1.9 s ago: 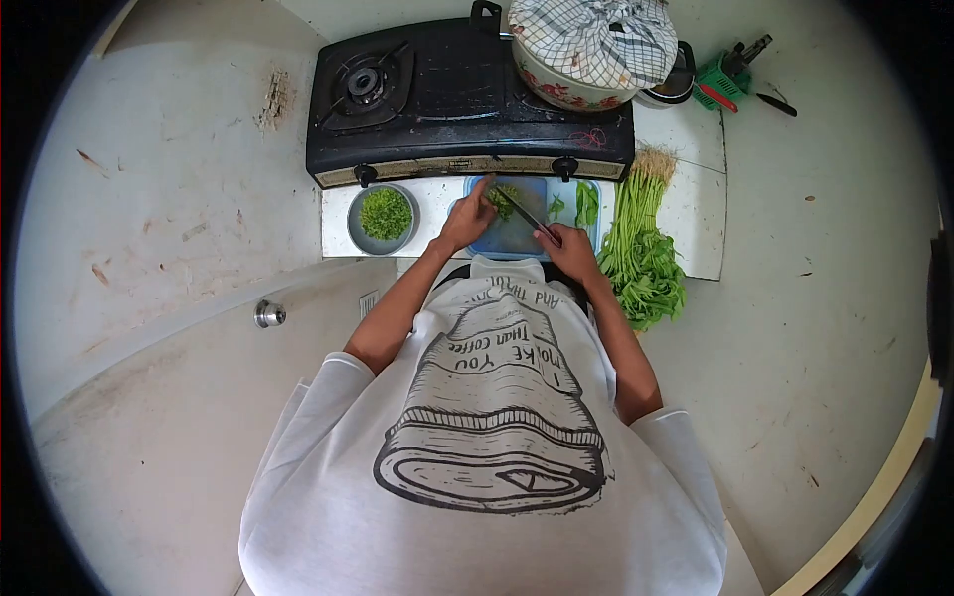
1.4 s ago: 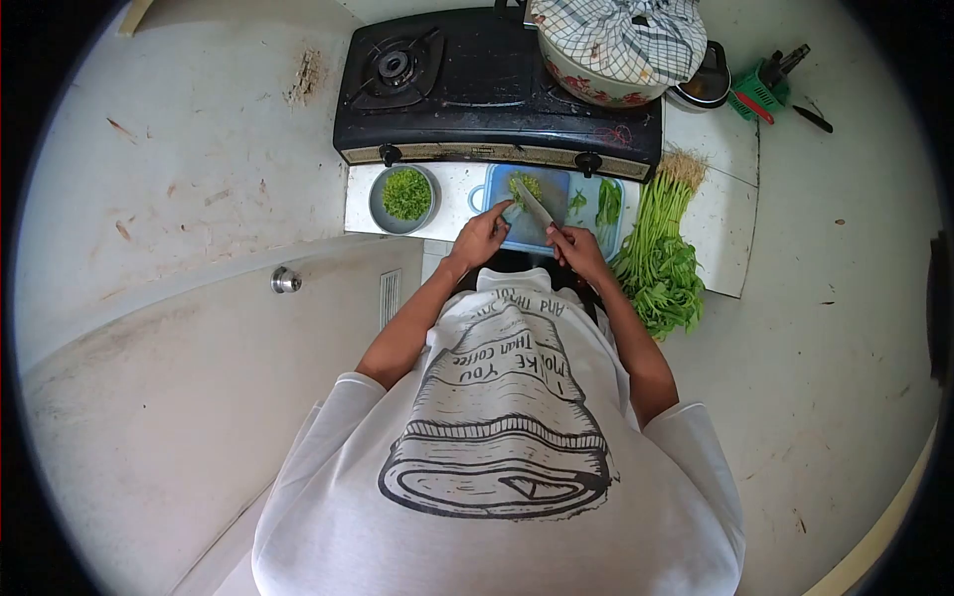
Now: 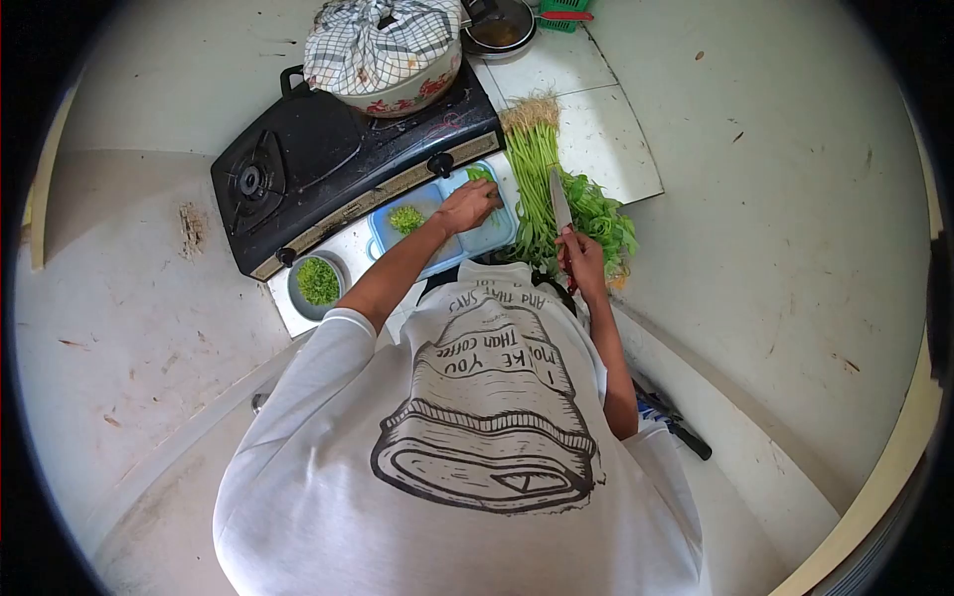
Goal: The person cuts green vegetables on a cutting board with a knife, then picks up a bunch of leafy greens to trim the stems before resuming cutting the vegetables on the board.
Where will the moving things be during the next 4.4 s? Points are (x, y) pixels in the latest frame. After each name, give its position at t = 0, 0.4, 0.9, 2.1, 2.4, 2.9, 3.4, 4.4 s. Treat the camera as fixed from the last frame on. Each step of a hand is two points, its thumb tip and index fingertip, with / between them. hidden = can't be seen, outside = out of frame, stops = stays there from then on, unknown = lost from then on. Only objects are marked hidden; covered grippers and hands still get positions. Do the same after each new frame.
red-handled kitchen knife: (562, 219) (559, 213) (552, 211) (494, 180) (496, 181) (464, 189) (368, 181) (348, 210)
leafy green stem: (479, 176) (478, 175) (476, 189) (422, 187) (396, 222) (385, 247) (355, 265) (345, 269)
left hand: (488, 211)/(497, 207) (490, 208)/(497, 203) (489, 187)/(488, 184) (410, 182)/(410, 176) (383, 214)/(383, 209) (378, 237)/(379, 231) (349, 247)/(355, 245) (339, 267)/(350, 267)
right hand: (565, 230)/(557, 244) (562, 226)/(555, 242) (553, 225)/(550, 243) (493, 209)/(505, 205) (498, 212)/(509, 206) (460, 226)/(470, 224) (360, 227)/(373, 224) (344, 252)/(355, 249)

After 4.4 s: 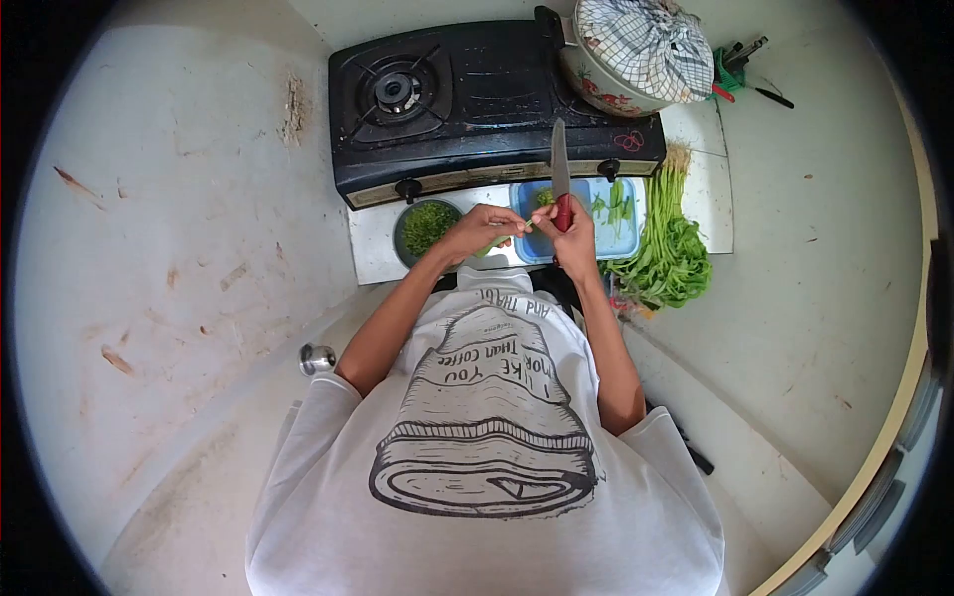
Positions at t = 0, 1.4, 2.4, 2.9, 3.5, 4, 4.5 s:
red-handled kitchen knife: (560, 176) (554, 240) stops
right hand: (537, 214)/(549, 216) (565, 257)/(575, 253) stops

